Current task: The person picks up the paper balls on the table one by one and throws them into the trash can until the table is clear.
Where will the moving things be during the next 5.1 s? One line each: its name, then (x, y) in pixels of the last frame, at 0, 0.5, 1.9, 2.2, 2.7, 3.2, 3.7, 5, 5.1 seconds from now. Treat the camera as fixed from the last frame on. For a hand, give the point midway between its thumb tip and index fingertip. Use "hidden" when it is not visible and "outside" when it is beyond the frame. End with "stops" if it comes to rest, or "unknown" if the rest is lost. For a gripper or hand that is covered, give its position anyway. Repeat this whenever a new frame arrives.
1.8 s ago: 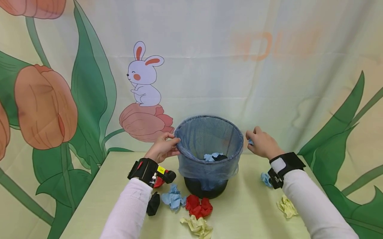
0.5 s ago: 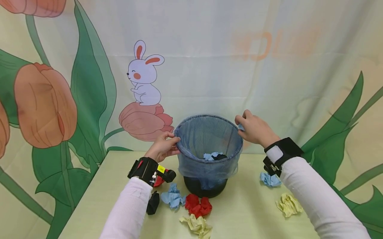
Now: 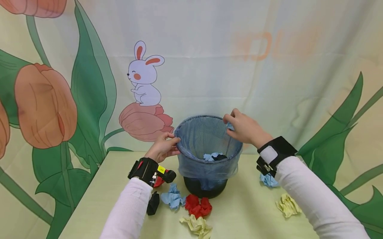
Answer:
crumpled light blue paper ball: (230, 127) (222, 130) hidden hidden hidden hidden hidden hidden hidden
right hand: (218, 126) (209, 129) (213, 131) (228, 130) (241, 138) (249, 150) (254, 163) (263, 192) (263, 193)

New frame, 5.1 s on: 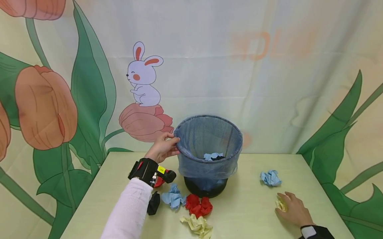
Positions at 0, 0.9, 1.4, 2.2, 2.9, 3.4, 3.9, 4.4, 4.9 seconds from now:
crumpled yellow paper ball: (281, 204) (281, 208) (279, 206) (272, 181) (266, 166) (260, 154) (258, 146) (255, 138) (248, 131)
right hand: (263, 193) (266, 198) (265, 196) (257, 172) (252, 160) (247, 149) (245, 142) (241, 133) (235, 128)

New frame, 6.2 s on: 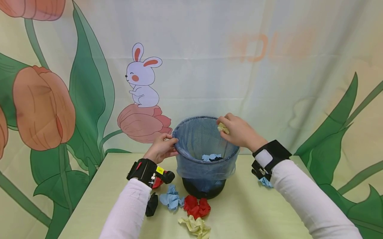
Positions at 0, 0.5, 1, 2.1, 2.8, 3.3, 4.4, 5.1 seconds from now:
crumpled yellow paper ball: (223, 128) (217, 129) (216, 132) hidden hidden hidden hidden hidden
crumpled light blue paper ball: (266, 183) (266, 183) (266, 183) (266, 183) (266, 183) (266, 183) (262, 178) (256, 185)
right hand: (211, 127) (206, 129) (204, 130) (236, 130) (242, 147) (244, 155) (249, 172) (243, 180)

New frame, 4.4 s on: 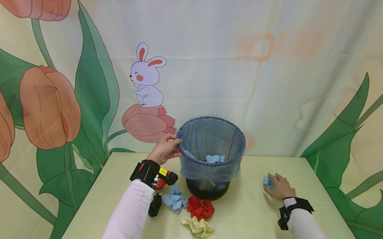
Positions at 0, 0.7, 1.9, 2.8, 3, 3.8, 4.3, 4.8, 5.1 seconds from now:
crumpled light blue paper ball: (268, 182) (262, 189) (258, 195) (257, 176) (256, 172) (257, 157) (257, 146) (257, 140) (254, 134)
right hand: (254, 174) (247, 182) (246, 187) (244, 171) (244, 167) (245, 154) (245, 144) (245, 138) (241, 132)

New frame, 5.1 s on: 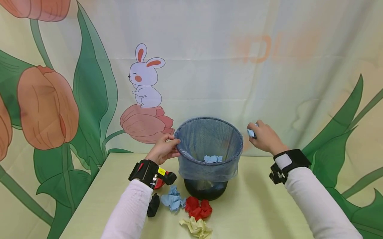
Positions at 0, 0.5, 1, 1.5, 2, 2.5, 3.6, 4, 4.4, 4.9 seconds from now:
crumpled light blue paper ball: (251, 133) (244, 129) (233, 131) (222, 135) (219, 139) (219, 140) hidden hidden hidden hidden
right hand: (239, 132) (231, 128) (220, 130) (211, 135) (208, 138) (208, 139) (218, 132) (226, 130) (230, 132) (230, 133)

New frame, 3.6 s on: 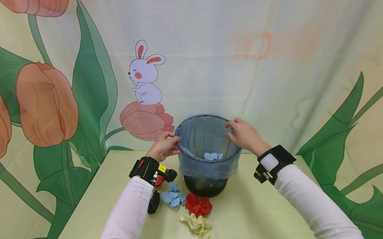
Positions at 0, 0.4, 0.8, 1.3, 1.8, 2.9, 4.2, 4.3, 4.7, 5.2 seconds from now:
left hand: (175, 136) (175, 136) (175, 136) (175, 136) (175, 136) (176, 136) (178, 156) (181, 162) (196, 185) (204, 214)
right hand: (219, 130) (226, 128) (230, 129) (230, 131) (230, 134) stops

